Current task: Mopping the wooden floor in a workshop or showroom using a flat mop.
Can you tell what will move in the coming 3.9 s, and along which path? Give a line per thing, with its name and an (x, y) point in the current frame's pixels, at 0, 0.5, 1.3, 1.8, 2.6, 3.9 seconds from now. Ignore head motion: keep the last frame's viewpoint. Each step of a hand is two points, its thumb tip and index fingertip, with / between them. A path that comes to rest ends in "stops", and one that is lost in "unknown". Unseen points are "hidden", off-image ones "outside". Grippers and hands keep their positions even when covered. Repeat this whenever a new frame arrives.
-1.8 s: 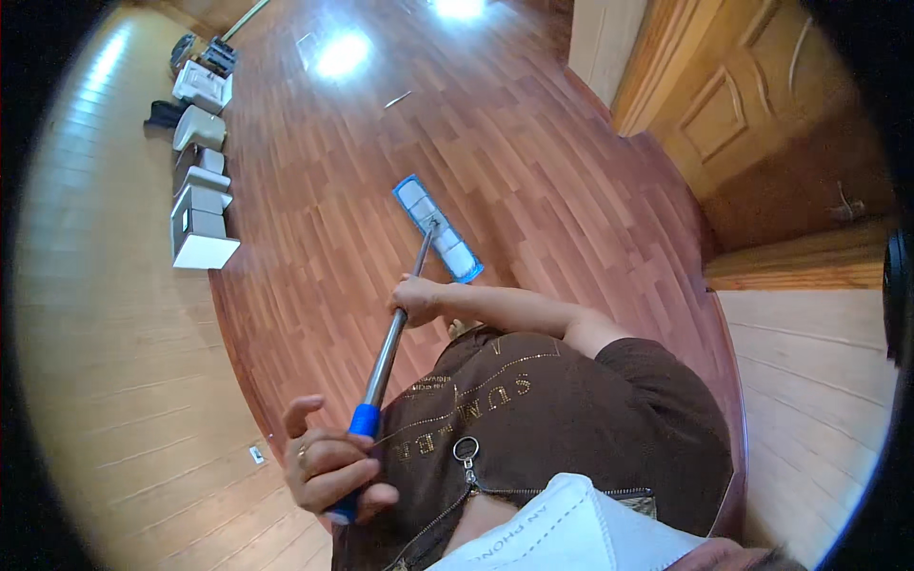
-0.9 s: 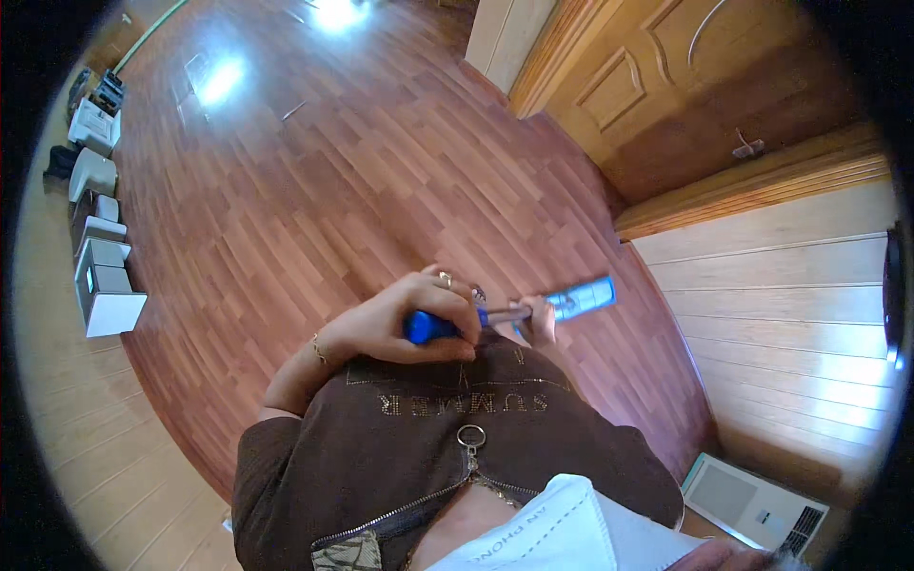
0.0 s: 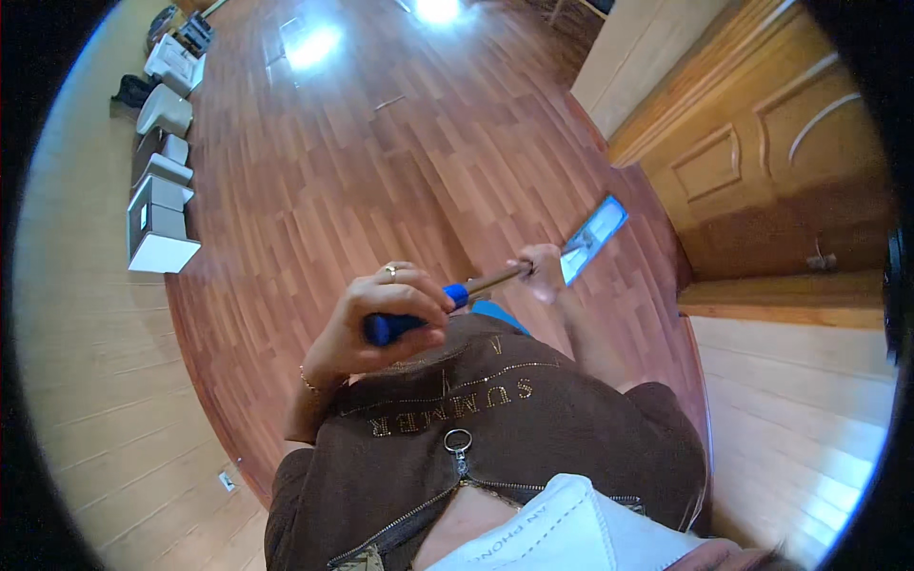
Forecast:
blue flat mop with metal handle: (583, 243) (505, 111) (316, 204) (361, 230) (529, 141) (641, 411)
left hand: (445, 342)/(442, 324) (435, 257)/(425, 237) (376, 369)/(366, 369) (396, 511)/(362, 501) (452, 272)/(447, 261) (483, 362)/(486, 354)
right hand: (509, 265)/(526, 271) (462, 191)/(467, 186) (340, 301)/(348, 290) (369, 348)/(369, 336) (466, 197)/(472, 192) (554, 338)/(553, 337)

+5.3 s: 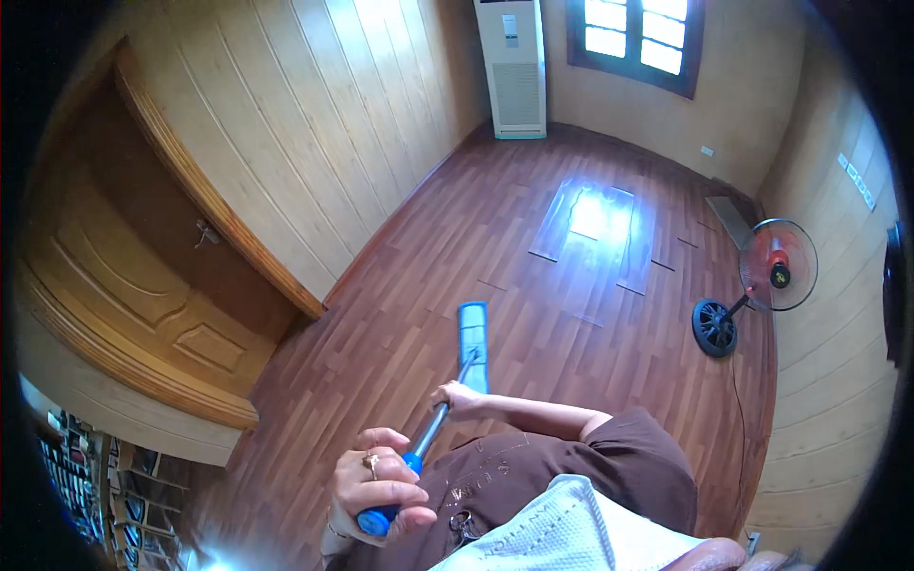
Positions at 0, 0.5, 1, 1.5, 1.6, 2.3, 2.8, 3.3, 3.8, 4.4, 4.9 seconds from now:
blue flat mop with metal handle: (473, 354) (438, 393) (435, 387) (395, 450) (400, 488) outside outside (523, 460) (669, 361) (615, 490) outside
left hand: (444, 515)/(424, 499) (515, 411)/(506, 395) (507, 391)/(498, 384) (475, 418)/(469, 423) (494, 425)/(485, 436) (466, 554)/(465, 567) (499, 543)/(496, 556) (606, 435)/(597, 443) (713, 394)/(709, 390) (687, 419)/(674, 429) (604, 515)/(604, 528)
right hand: (446, 420)/(436, 412) (582, 483)/(541, 409) (548, 433)/(574, 416) (553, 468)/(565, 451) (617, 498)/(616, 480) (604, 570)/(609, 567) (641, 543)/(645, 536) (773, 476)/(778, 468) (847, 477)/(849, 450) (843, 436)/(840, 420) (763, 488)/(758, 486)

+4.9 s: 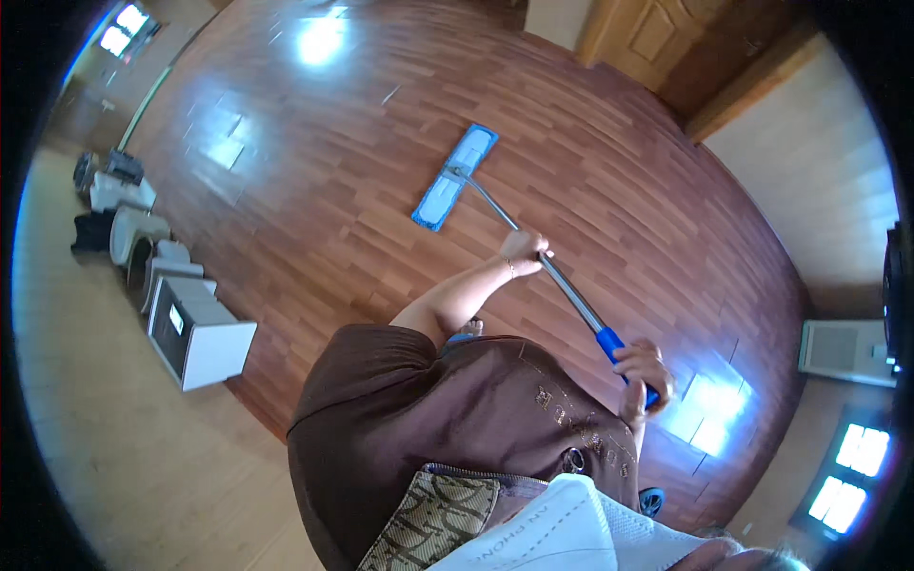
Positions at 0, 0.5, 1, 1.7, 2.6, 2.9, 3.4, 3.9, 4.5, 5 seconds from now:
blue flat mop with metal handle: (456, 176) (330, 212) (336, 259) (597, 292) (593, 383) (524, 328) (415, 205) (348, 292) (317, 385) (345, 444)
left hand: (553, 255)/(536, 256) (436, 253)/(422, 256) (425, 290)/(414, 296) (570, 380)/(564, 367) (566, 444)/(565, 439) (543, 368)/(528, 356) (496, 255)/(486, 258) (464, 278)/(454, 286) (419, 322)/(415, 330) (435, 348)/(432, 356)
right hand: (631, 379)/(628, 377) (504, 347)/(513, 344) (523, 381)/(539, 384) (571, 545)/(580, 552) outside (550, 555)/(568, 545) (569, 395)/(566, 392) (564, 379)/(563, 372) (566, 372)/(555, 366) (597, 360)/(570, 357)

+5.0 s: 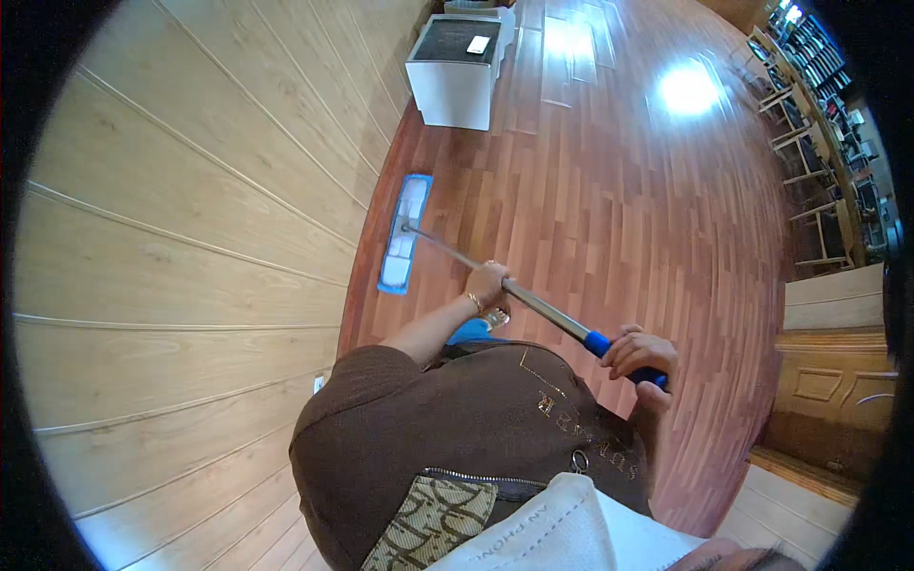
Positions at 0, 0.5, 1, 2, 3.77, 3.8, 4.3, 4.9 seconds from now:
blue flat mop with metal handle: (407, 230) (386, 258) (404, 192) (519, 209) (635, 302) (637, 315) (601, 462) (494, 490)
left hand: (507, 284)/(498, 285) (489, 294)/(475, 299) (487, 255)/(477, 252) (551, 295)/(574, 264) (434, 188)/(446, 170) (442, 188)/(456, 171) (561, 266)/(590, 272) (595, 336)/(605, 352)
right hand: (632, 387)/(617, 370) (627, 379)/(616, 383) (550, 345)/(554, 352) (542, 395)/(571, 372) (523, 234)/(528, 243) (528, 241)/(533, 250) (564, 347)/(568, 350) (524, 398)/(510, 400)

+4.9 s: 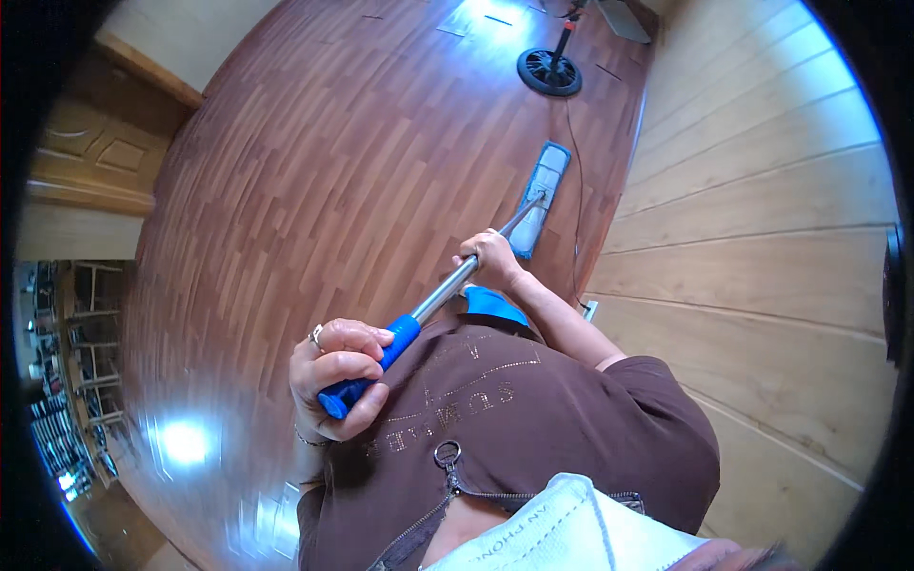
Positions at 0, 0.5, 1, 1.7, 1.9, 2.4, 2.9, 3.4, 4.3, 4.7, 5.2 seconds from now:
blue flat mop with metal handle: (540, 198) (564, 225) (531, 161) (383, 269) (380, 341) (398, 400) (408, 446) (349, 462) (306, 477) (296, 497) (304, 515)
left hand: (385, 391)/(379, 374) (436, 383)/(431, 373) (464, 344)/(453, 331) (536, 539)/(515, 540) (608, 556)/(575, 565) (623, 468)/(603, 495) (572, 440)/(559, 457) (418, 408)/(418, 425) (382, 386)/(379, 395) (356, 399)/(353, 407) (318, 415)/(315, 420)
right hand: (456, 264)/(471, 267) (489, 258)/(503, 265) (478, 228)/(483, 226) (434, 364)/(428, 365) (454, 415)/(449, 409) (472, 411)/(463, 406) (450, 410)/(443, 423) (386, 427)/(381, 424) (360, 417)/(359, 422) (354, 432)/(345, 442) (325, 451)/(329, 451)

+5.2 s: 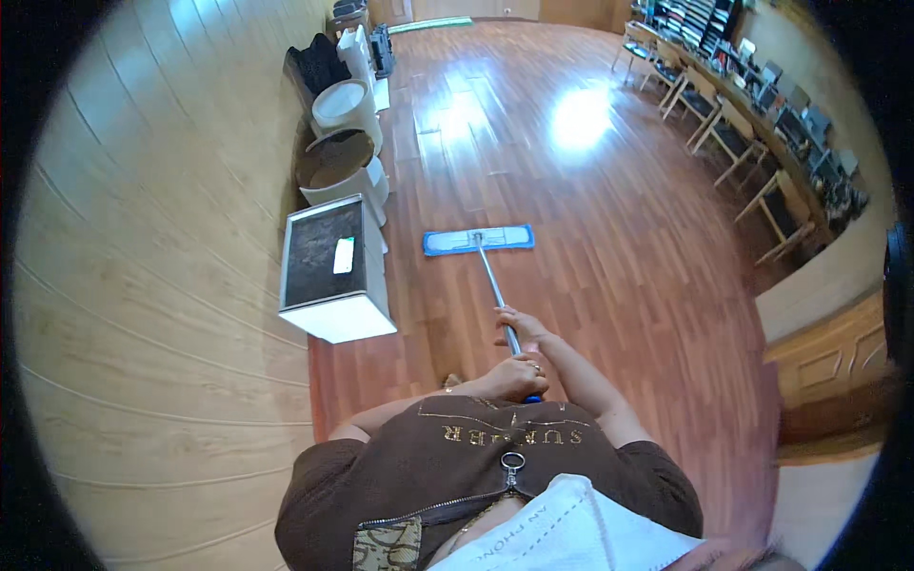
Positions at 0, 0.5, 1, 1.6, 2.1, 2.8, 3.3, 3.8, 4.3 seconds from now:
blue flat mop with metal handle: (478, 240) (465, 197) (463, 164) (455, 130) (444, 111) (442, 82) (436, 73) (430, 67) (434, 56)
left hand: (534, 398)/(535, 390) (534, 356)/(531, 350) (508, 274)/(499, 267) (500, 197)/(491, 194) (505, 172)/(495, 169) (461, 110)/(453, 107) (452, 94)/(448, 94) (472, 92)/(465, 93) (446, 79)/(441, 81)
right hand: (498, 320)/(494, 322) (492, 300)/(496, 291) (464, 256)/(465, 237) (458, 206)/(463, 200) (467, 182)/(470, 175) (432, 140)/(437, 137) (435, 129)/(439, 125) (450, 115)/(453, 111) (431, 102)/(435, 100)

